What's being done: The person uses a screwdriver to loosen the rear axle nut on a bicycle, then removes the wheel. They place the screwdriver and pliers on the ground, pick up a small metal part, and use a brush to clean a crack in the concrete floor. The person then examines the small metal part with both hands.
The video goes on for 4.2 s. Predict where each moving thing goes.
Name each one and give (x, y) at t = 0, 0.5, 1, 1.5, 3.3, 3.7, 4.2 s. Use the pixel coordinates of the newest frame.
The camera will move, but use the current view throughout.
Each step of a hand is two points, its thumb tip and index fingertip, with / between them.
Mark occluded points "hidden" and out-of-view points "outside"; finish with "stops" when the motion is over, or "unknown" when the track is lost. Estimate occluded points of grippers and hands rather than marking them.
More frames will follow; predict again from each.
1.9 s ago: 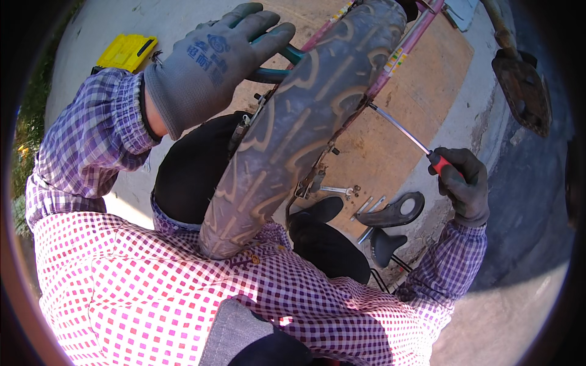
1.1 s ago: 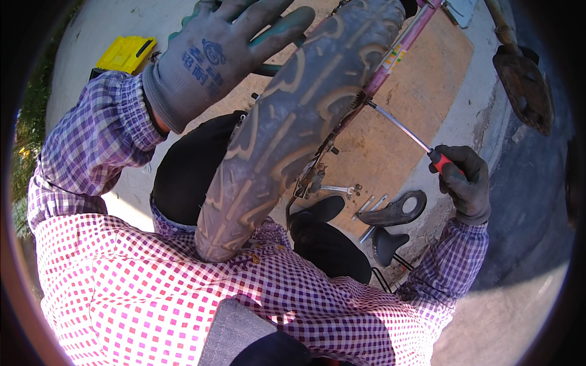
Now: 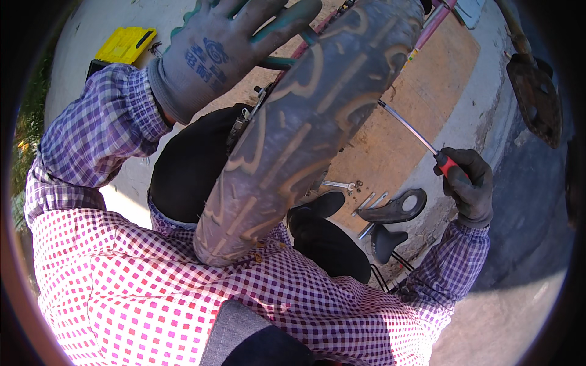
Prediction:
red-handled screwdriver: (427, 145) (426, 145) (424, 145) (418, 140) (402, 135) (404, 138) (397, 136)
green-handled pliers: (295, 52) (293, 56) (288, 55) (274, 51) (260, 73) (259, 67) (248, 59)
left hand: (280, 32)/outside (255, 54)/(289, 15) (270, 49)/(299, 8) (255, 44)/(288, 12) (234, 86)/(261, 50) (237, 80)/(261, 32) (230, 71)/(254, 17)
right hand: (453, 173)/(446, 153) (452, 170)/(446, 153) (451, 173)/(445, 154) (445, 164)/(437, 149) (425, 159)/(422, 142) (428, 161)/(425, 144) (421, 159)/(418, 142)

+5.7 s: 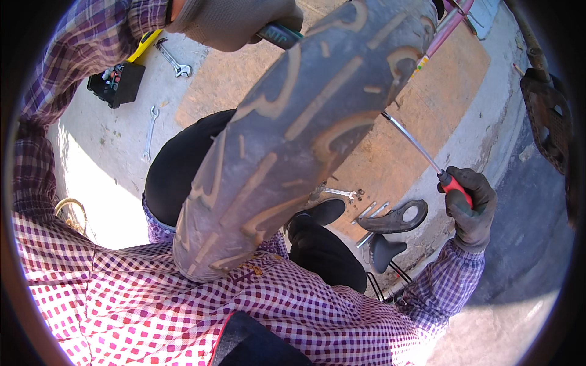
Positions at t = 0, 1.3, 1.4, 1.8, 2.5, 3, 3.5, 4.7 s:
red-handled screwdriver: (431, 162) (436, 184) (435, 183) (444, 184) (449, 186) (458, 191) (462, 194) (443, 179)
green-handled pliers: (287, 38) (282, 58) (294, 58) (306, 73) (336, 77) (364, 83) (330, 88) (369, 105)
left hand: (253, 44)/(273, 34) (219, 72)/(262, 36) (233, 66)/(279, 28) (265, 76)/(308, 20) (273, 51)/outside (322, 63)/(409, 10) (317, 46)/(405, 12) (261, 48)/(291, 12)
right hand: (450, 192)/(454, 175) (450, 217)/(449, 190) (450, 215)/(449, 191) (459, 218)/(457, 192) (463, 221)/(461, 195) (471, 220)/(468, 195) (473, 222)/(471, 197) (462, 209)/(462, 186)

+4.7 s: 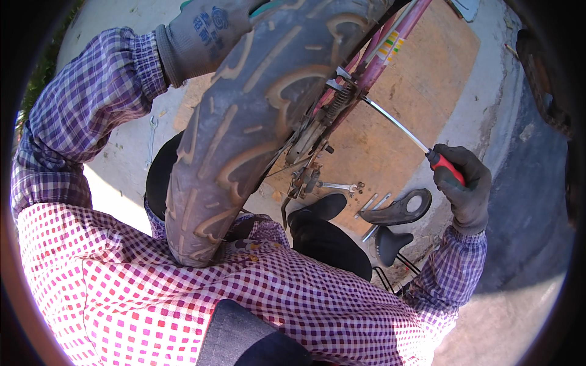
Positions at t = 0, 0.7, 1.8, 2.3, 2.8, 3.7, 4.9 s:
red-handled screwdriver: (419, 145) (459, 196) (440, 176) (423, 176) (419, 167) (393, 142) (396, 144)
green-handled pliers: (337, 79) (336, 73) (324, 71) (313, 72) (318, 75) (203, 29) (217, 28)
left hand: (245, 40)/(268, 11) (237, 43)/(258, 10) (230, 32)/outside (214, 37)/(234, 0) (206, 34)/outside (188, 28)/outside (193, 29)/outside
right hand: (443, 172)/(441, 151) (477, 221)/(469, 206) (478, 203)/(464, 196) (445, 220)/(465, 205) (454, 202)/(450, 187) (427, 182)/(421, 160) (427, 189)/(436, 165)

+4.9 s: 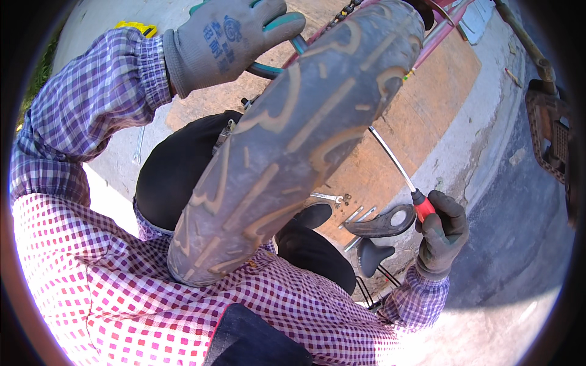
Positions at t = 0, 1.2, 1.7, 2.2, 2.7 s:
red-handled screwdriver: (407, 180) (396, 187) (406, 181) (398, 189) (404, 185)
green-handled pliers: (284, 60) (272, 72) (271, 69) (253, 84) (256, 76)
left hand: (257, 53)/(292, 26) (252, 72)/(284, 40) (253, 67)/(289, 34) (257, 69)/(286, 40) (260, 64)/(288, 34)
right hand: (428, 216)/(435, 198) (404, 217)/(409, 190) (442, 207)/(426, 184) (403, 214)/(418, 191) (410, 213)/(409, 186)

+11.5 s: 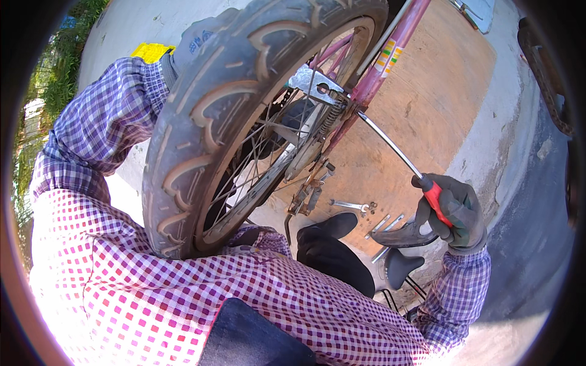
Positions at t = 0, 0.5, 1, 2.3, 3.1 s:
red-handled screwdriver: (412, 168) (402, 158) (367, 149) (391, 145) (399, 127)
green-handled pliers: hidden (309, 80) (207, 72) (247, 50) (235, 43)
right hand: (448, 193)/(425, 180) (436, 193)/(445, 158) (384, 181)/(388, 150) (437, 175)/(428, 150) (472, 155)/(444, 137)

